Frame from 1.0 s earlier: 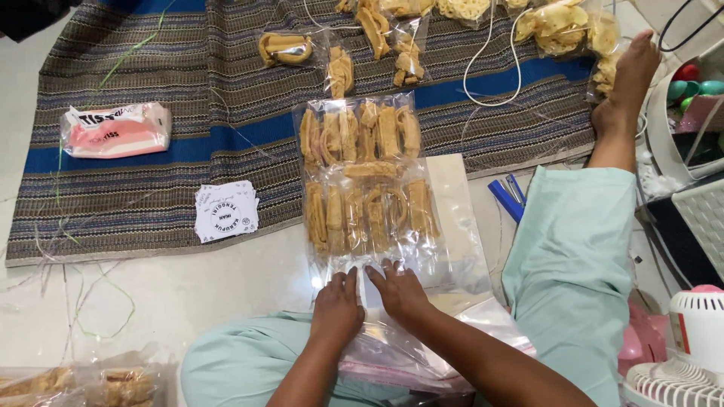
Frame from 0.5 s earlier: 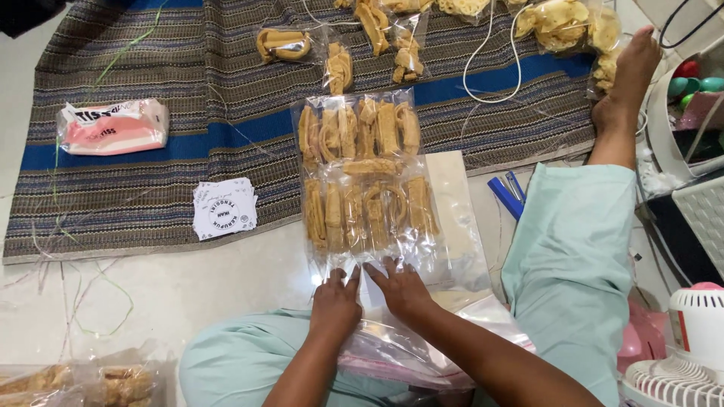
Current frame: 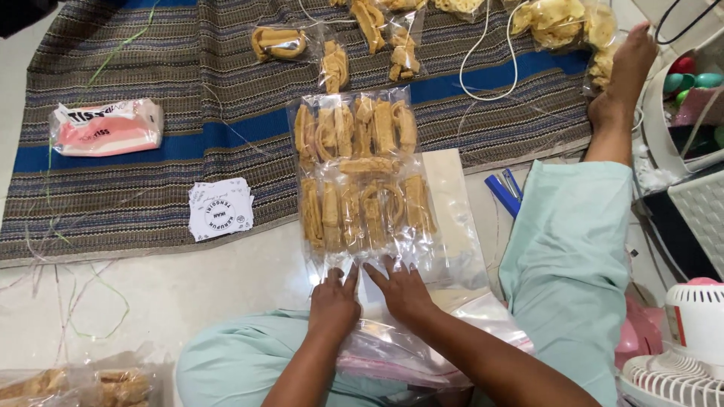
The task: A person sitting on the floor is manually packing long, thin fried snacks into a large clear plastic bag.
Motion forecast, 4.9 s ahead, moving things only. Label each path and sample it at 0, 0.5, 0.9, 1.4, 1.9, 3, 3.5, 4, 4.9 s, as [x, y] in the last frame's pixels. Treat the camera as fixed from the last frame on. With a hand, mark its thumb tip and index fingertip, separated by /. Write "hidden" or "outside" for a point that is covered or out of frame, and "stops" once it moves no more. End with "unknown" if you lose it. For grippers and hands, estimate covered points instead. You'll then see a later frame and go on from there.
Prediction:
left hand: [350, 298]/[353, 265] [350, 297]/[352, 267] [351, 298]/[352, 264] [349, 299]/[353, 264] [356, 286]/[356, 269] [366, 278]/[365, 267] [384, 322]/[369, 292] [384, 322]/[370, 291] [378, 318]/[369, 291]
right hand: [390, 288]/[367, 262] [396, 290]/[369, 268] [401, 293]/[381, 277] [406, 294]/[379, 267] [401, 288]/[374, 267] [403, 285]/[386, 269] [400, 288]/[393, 269] [402, 288]/[396, 271] [383, 291]/[373, 275]

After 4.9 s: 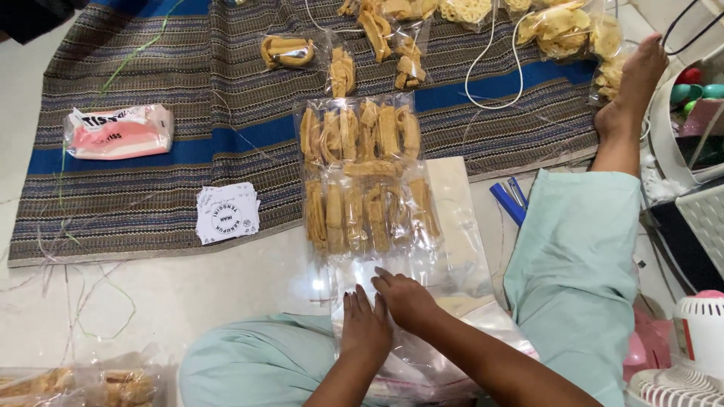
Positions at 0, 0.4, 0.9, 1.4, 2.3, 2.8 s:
left hand: [383, 323]/[373, 295] [387, 320]/[374, 293] [405, 338]/[379, 297] [414, 328]/[390, 284] [376, 318]/[376, 317] [297, 273]/[302, 282]
right hand: [387, 296]/[378, 279] [385, 294]/[373, 277] [383, 264]/[347, 255] [390, 259]/[368, 255] [434, 295]/[420, 284] [450, 250]/[447, 254]

